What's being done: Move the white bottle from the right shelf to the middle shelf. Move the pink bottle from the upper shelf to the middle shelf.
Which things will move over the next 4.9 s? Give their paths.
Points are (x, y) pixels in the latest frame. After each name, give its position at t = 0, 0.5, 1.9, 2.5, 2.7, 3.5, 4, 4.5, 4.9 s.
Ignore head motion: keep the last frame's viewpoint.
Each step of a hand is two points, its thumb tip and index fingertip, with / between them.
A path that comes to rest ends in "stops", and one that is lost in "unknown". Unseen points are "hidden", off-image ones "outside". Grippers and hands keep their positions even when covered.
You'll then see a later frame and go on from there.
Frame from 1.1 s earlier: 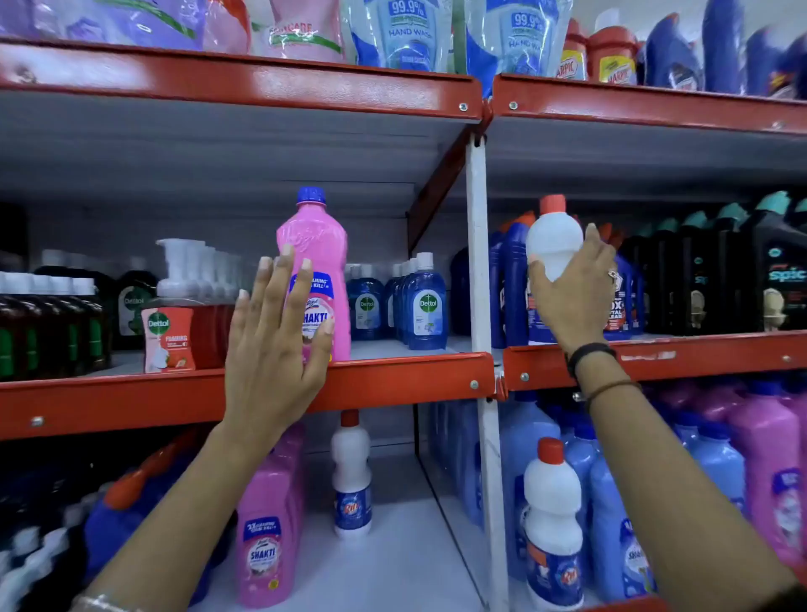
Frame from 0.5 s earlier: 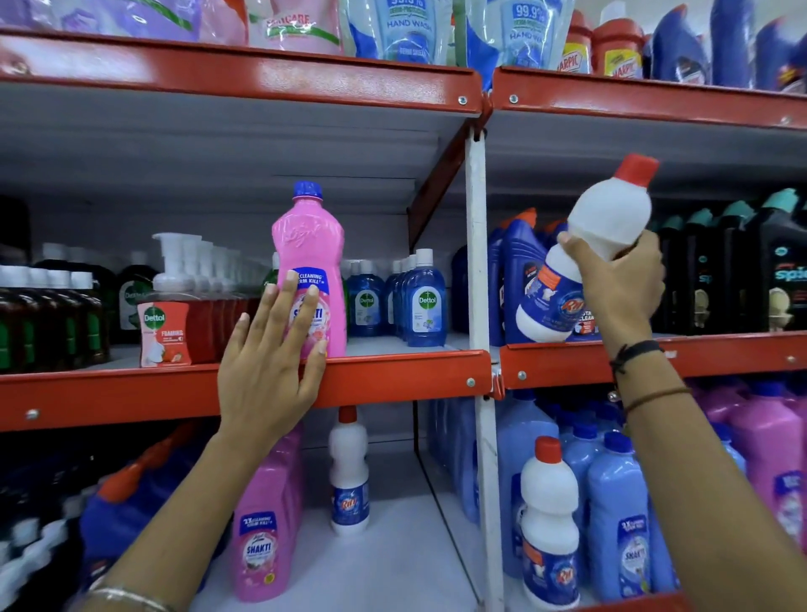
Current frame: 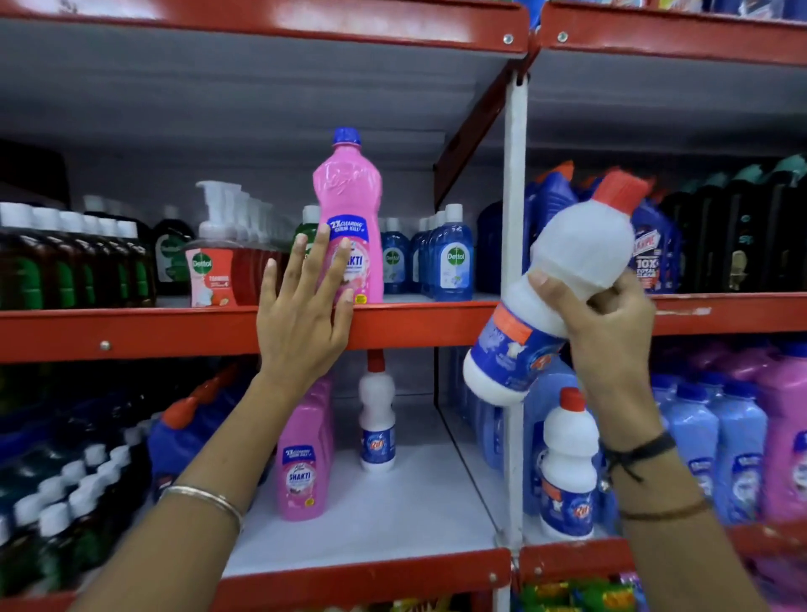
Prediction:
white bottle with red cap: (555, 290) (400, 430) (368, 428) stops
white bottle with red cap: (569, 464) (569, 464) (569, 464) (564, 463) (565, 467) (382, 457) (376, 464) stops
left hand: (345, 290)/(339, 242) (339, 296)/(335, 246) (341, 296)/(336, 245) (340, 296)/(335, 245) (339, 296)/(334, 245) (342, 295)/(334, 246) (341, 297)/(335, 247) (324, 298)/(319, 249) (267, 303)/(252, 250)
right hand: (535, 280)/(565, 255) (375, 430)/(420, 401) (449, 439)/(481, 424) (541, 460)/(578, 448) (538, 464)/(581, 451) (356, 453)/(404, 441) (352, 460)/(398, 450) (359, 415)/(418, 381) (302, 232)/(381, 214)

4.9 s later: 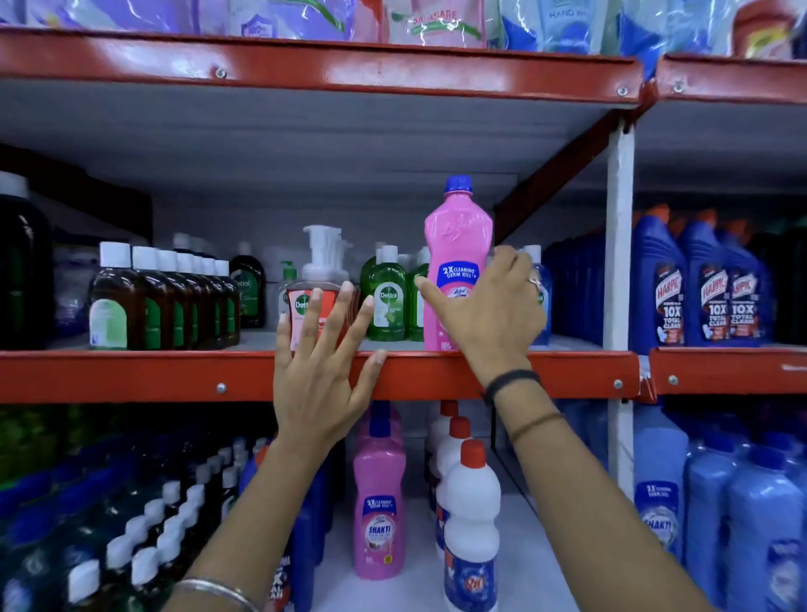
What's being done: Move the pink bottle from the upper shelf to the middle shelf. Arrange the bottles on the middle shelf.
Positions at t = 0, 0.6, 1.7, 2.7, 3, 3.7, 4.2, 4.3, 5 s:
pink Shakti bottle with blue cap: (456, 262) (544, 256) (375, 527) (385, 531) (385, 531) (385, 531) (380, 528) stops
left hand: (376, 349)/(364, 295) (373, 358)/(356, 303) (364, 357)/(348, 308) (455, 565)/(443, 521) (433, 553)/(452, 516) (436, 578)/(453, 540) (334, 540)/(352, 506) (338, 547)/(357, 510) (274, 576)/(293, 531)
right hand: (418, 278)/(493, 261) (501, 254)/(557, 253) (343, 530)/(407, 509) (530, 545)/(503, 528) (543, 544)/(495, 542) (523, 578)/(498, 560) (447, 550)/(410, 536) (444, 547)/(406, 533) (413, 599)/(396, 560)

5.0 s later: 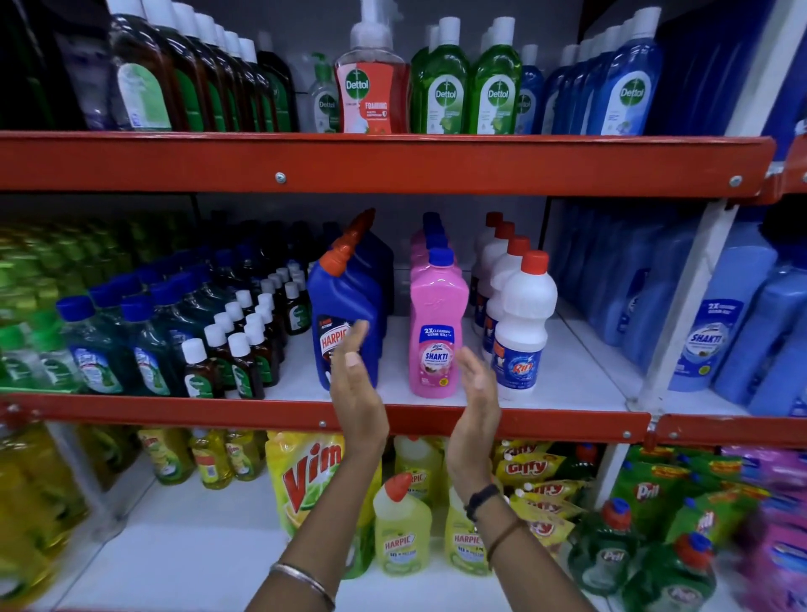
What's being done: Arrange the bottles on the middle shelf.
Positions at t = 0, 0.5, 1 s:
left hand: (354, 349)/(365, 320) (289, 331)/(310, 302) (301, 329)/(309, 306)
right hand: (476, 372)/(458, 348) (397, 329)/(374, 316) (414, 345)/(389, 331)

